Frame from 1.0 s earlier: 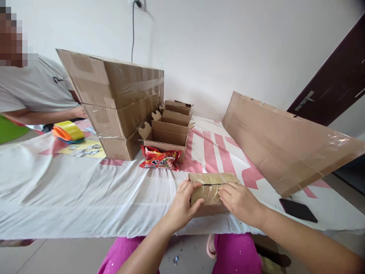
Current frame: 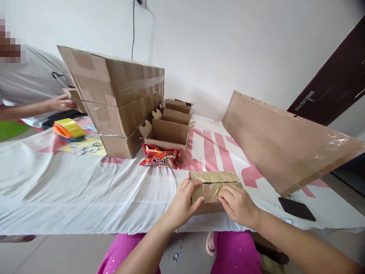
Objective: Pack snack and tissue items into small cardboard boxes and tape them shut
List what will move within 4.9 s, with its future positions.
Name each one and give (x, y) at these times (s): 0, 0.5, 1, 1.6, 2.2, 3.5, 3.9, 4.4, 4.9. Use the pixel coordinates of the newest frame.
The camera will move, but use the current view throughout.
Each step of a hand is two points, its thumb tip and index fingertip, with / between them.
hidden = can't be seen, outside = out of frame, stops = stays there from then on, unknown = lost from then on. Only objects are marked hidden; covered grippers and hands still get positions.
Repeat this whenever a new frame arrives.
small taped cardboard box: (212, 192) (212, 192) (210, 189) (211, 185) (216, 189) (215, 189) (224, 189) (226, 191) (230, 193)
strip of clear tape: hidden (224, 187) (226, 179) (233, 178) (239, 190) (239, 187) (237, 192) (243, 198) (246, 198)
left hand: (202, 196)/(203, 185) (201, 197)/(203, 184) (201, 196)/(202, 184) (204, 196)/(207, 186) (204, 200)/(207, 189) (204, 198)/(206, 188) (218, 191)/(221, 189) (237, 190)/(232, 192) (239, 192)/(239, 197)
right hand: (223, 197)/(221, 203) (226, 186)/(225, 189) (229, 176)/(228, 179) (236, 174)/(236, 177) (243, 193)/(238, 189) (246, 190)/(242, 191) (240, 201)/(238, 196) (249, 200)/(241, 196) (249, 195)/(247, 201)

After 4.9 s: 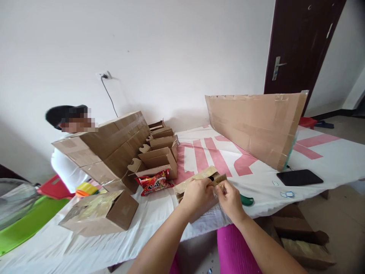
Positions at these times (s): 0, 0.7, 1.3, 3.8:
small taped cardboard box: (201, 191) (202, 194) (201, 194) (193, 192)
strip of clear tape: (216, 190) (224, 189) (250, 178) hidden
left hand: (209, 187)/(210, 192) (209, 186)/(209, 191) (202, 178)/(201, 181) (183, 201)/(182, 193)
right hand: (218, 186)/(219, 192) (223, 187)/(226, 194) (251, 177)/(256, 183) (253, 194)/(251, 191)

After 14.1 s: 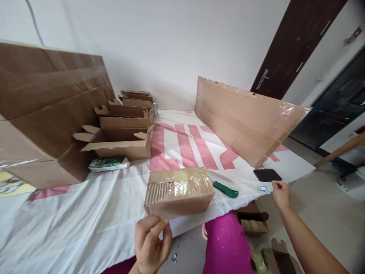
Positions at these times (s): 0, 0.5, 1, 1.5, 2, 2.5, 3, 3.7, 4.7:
green utility knife: (225, 190) (221, 188) (172, 186) (171, 183) (196, 182) (210, 185) (221, 187) (220, 197) (220, 197)
small blue and white sticker: (273, 185) (261, 192) stops
left hand: (165, 221)/(166, 220) (155, 208)/(154, 199) (156, 210)/(153, 200) (157, 210)/(153, 200) (158, 208)/(153, 202) (157, 209)/(147, 194) (151, 207)/(148, 192) (152, 205)/(156, 206) (156, 211)/(160, 205)
right hand: (269, 177)/(269, 179) (223, 189)/(219, 182) (192, 182)/(178, 175) (185, 179)/(172, 179) (206, 179)/(197, 180) unknown

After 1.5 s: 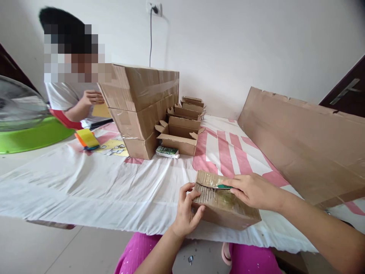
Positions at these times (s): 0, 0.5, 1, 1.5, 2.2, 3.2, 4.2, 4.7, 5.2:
green utility knife: (225, 186) (245, 196) (257, 205) (267, 213) (274, 224) stops
left hand: (201, 205)/(200, 195) (202, 204)/(199, 197) (202, 204)/(197, 188) (198, 200)/(196, 186) (199, 199)/(200, 201) (202, 206)/(206, 203) (212, 214)/(213, 210) (210, 208)/(212, 210) (210, 208)/(214, 203)
right hand: (233, 187)/(219, 183) (254, 197)/(241, 193) unknown

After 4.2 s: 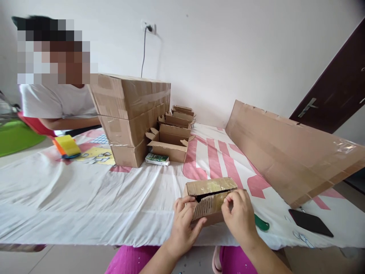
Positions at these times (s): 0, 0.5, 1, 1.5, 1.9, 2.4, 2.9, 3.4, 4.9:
taped cardboard box with torn corrugated patch: (212, 199) (213, 201) (214, 201) (216, 208) (215, 204) (216, 205) (214, 205) (213, 205) (211, 205)
left hand: (201, 215)/(202, 211) (199, 210)/(201, 212) (200, 210)/(203, 205) (205, 250)/(208, 229) (200, 217)/(204, 213) (199, 217)/(203, 210) (200, 218)/(202, 212) stops
right hand: (227, 200)/(226, 205) (213, 258)/(215, 267) (239, 230)/(242, 226) (252, 209)/(256, 214) (237, 194)/(239, 185) (216, 193)/(212, 184) (213, 195)/(211, 184) (211, 194)/(210, 191) (214, 190)/(211, 192)

